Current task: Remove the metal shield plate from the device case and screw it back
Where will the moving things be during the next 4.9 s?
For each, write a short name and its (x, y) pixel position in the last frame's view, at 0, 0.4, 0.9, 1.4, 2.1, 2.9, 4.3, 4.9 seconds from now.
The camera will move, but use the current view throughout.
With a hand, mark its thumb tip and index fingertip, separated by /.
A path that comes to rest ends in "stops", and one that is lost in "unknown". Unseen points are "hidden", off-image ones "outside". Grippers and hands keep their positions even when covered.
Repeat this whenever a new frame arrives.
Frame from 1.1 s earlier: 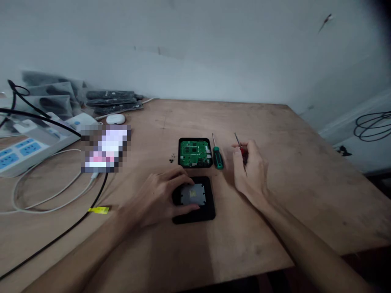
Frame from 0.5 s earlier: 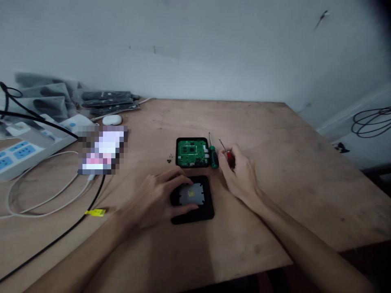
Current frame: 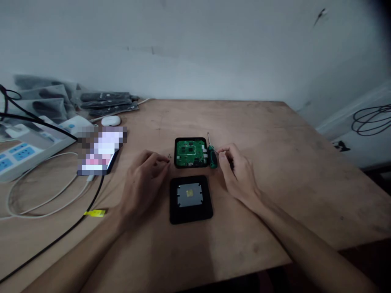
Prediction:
purple and red handled screwdriver: (227, 156) (227, 158) (224, 158) (224, 159) (223, 160) (211, 178) (205, 177) (207, 175)
left hand: (167, 164)/(168, 163) (168, 162)/(170, 161) (167, 161)/(171, 163) (167, 164)/(173, 166) (171, 160)/(172, 161) (178, 165)/(177, 172) (179, 167)/(179, 168) (180, 165)/(179, 164)
right hand: (221, 155)/(218, 156) (221, 155)/(217, 156) (219, 156)/(215, 156) (218, 156)/(213, 159) (221, 157)/(213, 163) (210, 178)/(207, 181) (202, 178)/(199, 180) (205, 178)/(201, 172)

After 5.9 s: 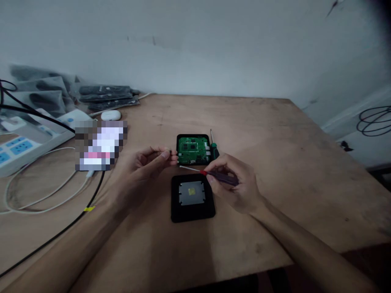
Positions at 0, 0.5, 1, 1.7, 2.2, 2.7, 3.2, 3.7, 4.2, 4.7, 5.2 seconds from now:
purple and red handled screwdriver: (213, 175) (218, 162) (223, 161) (224, 162) (225, 167) (222, 169) (222, 172) (210, 161) (208, 166) (212, 167) (212, 167)
tiny metal screw: (180, 167) (191, 153) (198, 184) (201, 184) (203, 185) (202, 183) hidden hidden hidden hidden hidden
left hand: (173, 153)/(172, 155) (174, 158)/(176, 159) (184, 169)/(182, 171) (186, 179)/(189, 180) (187, 179)/(191, 179) (181, 172)/(183, 170) (193, 188)/(201, 181) (194, 194)/(203, 187) (193, 192)/(202, 187) (191, 194)/(200, 190) (188, 183)/(196, 179)
right hand: (210, 178)/(207, 174) (223, 164)/(225, 161) (225, 154)/(225, 156) (227, 152)/(227, 154) (228, 155)/(220, 168) (221, 165)/(217, 174) (214, 171)/(214, 177) (201, 161)/(187, 163) (222, 144)/(191, 173) (214, 162)/(208, 173) (219, 157)/(208, 177)

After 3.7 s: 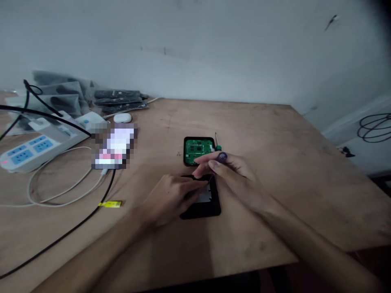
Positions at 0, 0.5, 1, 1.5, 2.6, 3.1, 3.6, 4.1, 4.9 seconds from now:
purple and red handled screwdriver: (219, 161) (218, 166) (221, 166) (221, 166) (222, 166) (221, 167) (220, 169) (217, 172) (222, 167)
left hand: (201, 192)/(209, 186) (201, 190)/(208, 186) (198, 192)/(206, 189) (196, 182)/(203, 178) (186, 174)/(187, 174) (190, 174)/(186, 178) (191, 175)/(186, 179) (191, 176)/(187, 180) (191, 175)/(189, 178)
right hand: (211, 161)/(198, 163) (231, 146)/(202, 172) (224, 161)/(217, 171) (228, 157)/(217, 176) (228, 156)/(219, 172) (223, 164)/(220, 167) (225, 156)/(221, 170) (221, 170)/(211, 166) (233, 152)/(213, 172)

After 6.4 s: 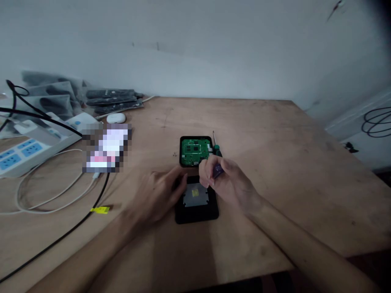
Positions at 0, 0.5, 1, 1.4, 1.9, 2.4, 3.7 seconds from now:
right hand: (221, 159)/(210, 179) (217, 160)/(207, 177) (216, 162)/(205, 176) (222, 153)/(210, 171) (223, 152)/(213, 171) (221, 157)/(209, 173) (220, 154)/(209, 174)

